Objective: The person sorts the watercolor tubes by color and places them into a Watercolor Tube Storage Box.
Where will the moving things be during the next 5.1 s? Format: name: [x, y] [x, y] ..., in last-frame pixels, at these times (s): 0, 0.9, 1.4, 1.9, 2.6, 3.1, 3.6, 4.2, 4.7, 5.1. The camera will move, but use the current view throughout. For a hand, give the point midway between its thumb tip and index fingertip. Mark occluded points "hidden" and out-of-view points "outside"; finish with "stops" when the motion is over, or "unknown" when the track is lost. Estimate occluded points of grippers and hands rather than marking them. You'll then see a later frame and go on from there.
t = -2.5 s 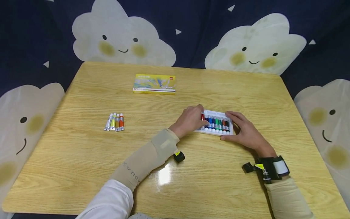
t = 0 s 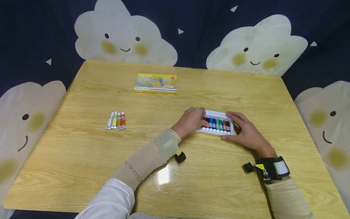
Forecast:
orange paint tube: [122, 120] [122, 120] [122, 120] [122, 120] [122, 120] [122, 120] [122, 120] [124, 122] [128, 121] [138, 111]
left hand: [209, 119] [210, 120] [209, 119] [199, 112] [174, 105] [148, 110] [129, 113] [129, 119] [132, 118] [140, 107]

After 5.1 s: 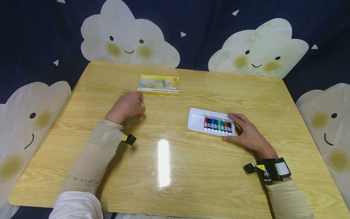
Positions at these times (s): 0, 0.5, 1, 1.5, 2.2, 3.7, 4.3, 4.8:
orange paint tube: [141, 111] [146, 110] [151, 112] [157, 113] [172, 111] [203, 118] stops
left hand: [143, 107] [148, 109] [151, 112] [159, 114] [178, 109] [208, 115] stops

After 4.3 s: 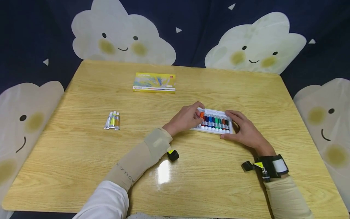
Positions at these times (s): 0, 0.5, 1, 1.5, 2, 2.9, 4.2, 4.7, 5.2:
left hand: [205, 114] [205, 116] [204, 117] [203, 116] [201, 117] [193, 106] [143, 106] [124, 114] [125, 118]

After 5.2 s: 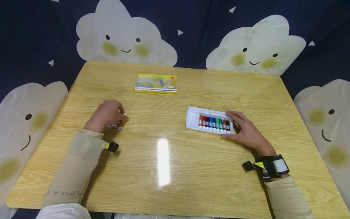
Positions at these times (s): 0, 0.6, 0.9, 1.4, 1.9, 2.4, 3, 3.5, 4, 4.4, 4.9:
ochre paint tube: [122, 122] [132, 119] [140, 116] [147, 116] [151, 118] [155, 119] [161, 115] [169, 111] [179, 112] [188, 112] [195, 112]
left hand: [127, 118] [137, 116] [142, 113] [148, 115] [149, 118] [155, 120] [165, 113] [174, 110] [182, 110] [191, 110] [198, 109]

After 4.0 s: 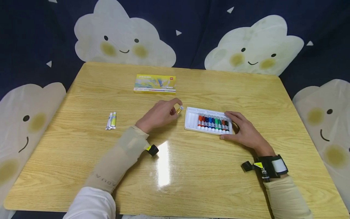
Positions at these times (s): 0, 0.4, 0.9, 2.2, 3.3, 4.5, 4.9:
ochre paint tube: [178, 112] [187, 112] [194, 112] [196, 117] [197, 120] stops
left hand: [180, 110] [189, 111] [197, 110] [201, 115] stops

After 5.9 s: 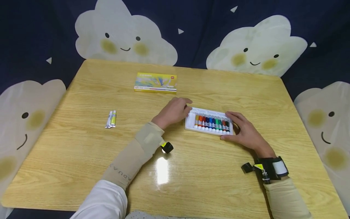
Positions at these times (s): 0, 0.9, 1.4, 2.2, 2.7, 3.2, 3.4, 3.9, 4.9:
lemon yellow paint tube: [114, 119] [114, 119] [114, 119] [114, 119] [115, 120] [118, 120] [119, 120] [133, 112] [161, 109]
left hand: [193, 106] [175, 103] [155, 107] [123, 116] [118, 117] [119, 120] [121, 122] [136, 113] [167, 108]

